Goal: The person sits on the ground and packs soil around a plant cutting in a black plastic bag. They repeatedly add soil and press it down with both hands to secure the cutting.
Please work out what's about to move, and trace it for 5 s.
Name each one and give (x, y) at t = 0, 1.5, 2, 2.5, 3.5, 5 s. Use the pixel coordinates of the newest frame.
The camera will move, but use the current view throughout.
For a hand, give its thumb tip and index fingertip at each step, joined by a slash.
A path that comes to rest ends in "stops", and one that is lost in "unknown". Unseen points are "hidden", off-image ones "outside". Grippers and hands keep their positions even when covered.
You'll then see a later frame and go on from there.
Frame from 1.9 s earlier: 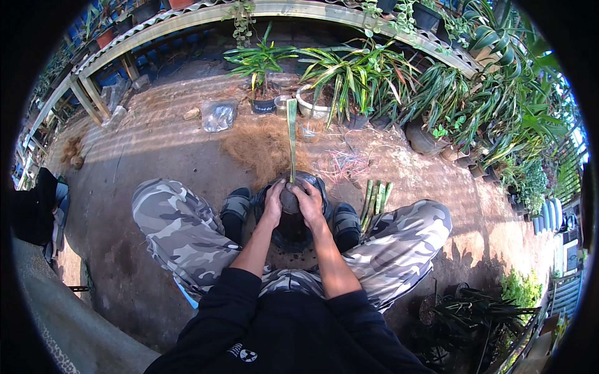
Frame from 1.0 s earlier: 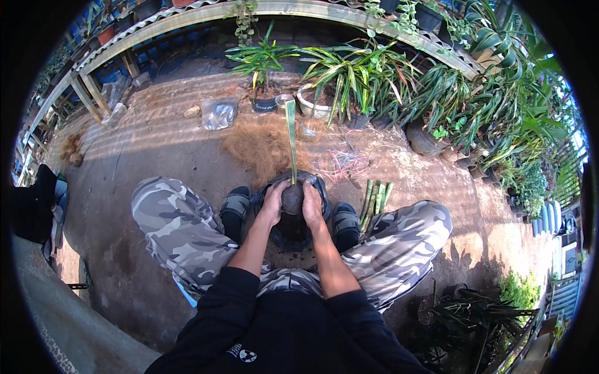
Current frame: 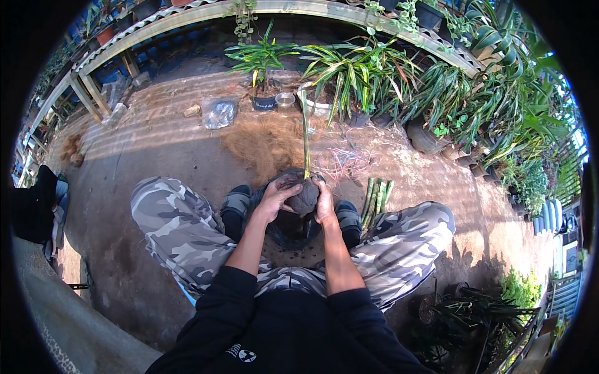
soil ball with green leaf cutting: (303, 195) (298, 202) (306, 196) (306, 195) (305, 192) (292, 188)
left hand: (299, 185)/(299, 181) (294, 182)/(300, 185) (299, 185)/(301, 185) (306, 192)/(306, 185) stops
right hand: (318, 179)/(307, 176) (307, 184)/(300, 184) (320, 179)/(308, 179) (324, 179)/(312, 179) (323, 178)/(311, 178) (326, 173)/(295, 171)

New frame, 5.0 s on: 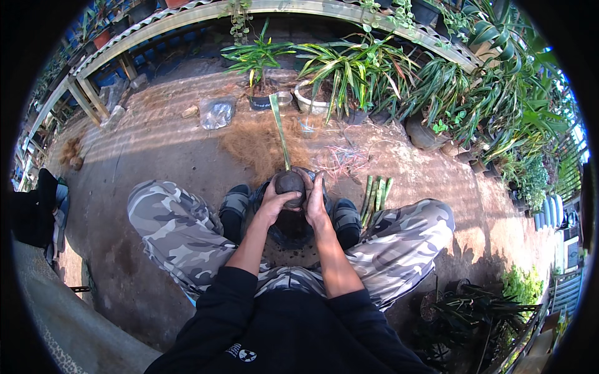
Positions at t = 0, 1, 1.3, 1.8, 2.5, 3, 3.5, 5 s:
left hand: (299, 193)/(289, 175) (293, 185)/(291, 174) (296, 190)/(291, 172) (286, 179)/(292, 171) (285, 177)/(292, 169) (289, 182)/(292, 173) (290, 181)/(291, 171) (273, 171)/(289, 176)
right hand: (323, 171)/(293, 169) (302, 178)/(299, 168) (300, 179)/(299, 167) (297, 185)/(300, 167) (294, 189)/(297, 167) (296, 184)/(296, 170) (297, 180)/(295, 168) (301, 175)/(291, 172)

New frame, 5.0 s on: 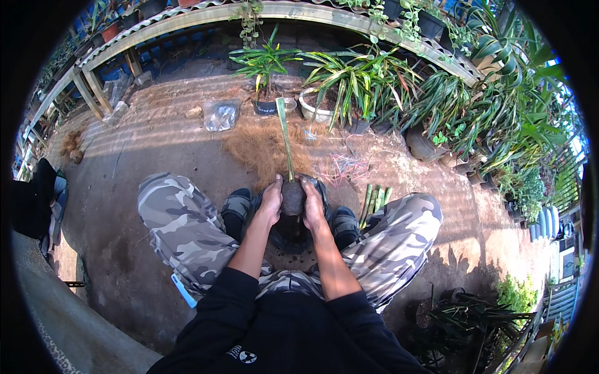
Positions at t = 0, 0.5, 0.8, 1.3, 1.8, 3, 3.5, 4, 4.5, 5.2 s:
soil ball with green leaf cutting: (292, 196) (295, 189) (298, 187) (297, 187) (293, 186) (288, 191) (298, 186) (300, 184) (295, 181) (288, 177)
left hand: (277, 175)/(292, 181) (282, 175)/(294, 173) (289, 183)/(294, 172) (300, 194)/(295, 169) (300, 196)/(290, 169) (271, 175)/(281, 174) (284, 169)/(288, 164) (291, 168)/(291, 163) (288, 164)/(292, 163) (276, 167)/(284, 164)
right hand: (305, 181)/(294, 177) (302, 179)/(299, 169) (306, 177)/(303, 168) (307, 177)/(303, 168) (305, 178)/(301, 168) (301, 182)/(294, 173) (312, 172)/(305, 170) (311, 170)/(305, 171) (307, 166)/(301, 167) (294, 159)/(297, 164)

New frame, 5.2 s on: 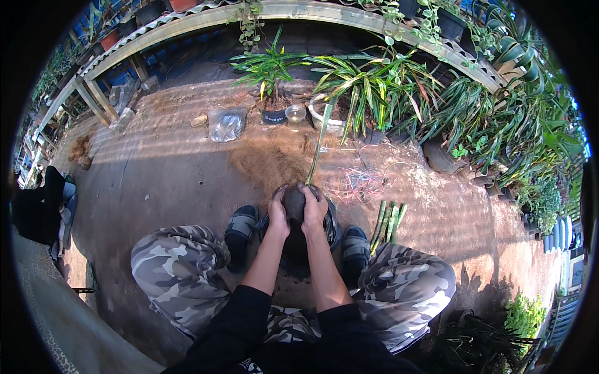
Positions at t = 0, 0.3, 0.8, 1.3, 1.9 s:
left hand: (282, 189)/(291, 184) (278, 201)/(295, 194) (275, 197)/(290, 189) (271, 199)/(295, 192) (268, 201)/(287, 192)
right hand: (300, 184)/(304, 186) (290, 199)/(297, 189) (293, 189)/(296, 183) (306, 190)/(304, 191) (282, 196)/(284, 191)

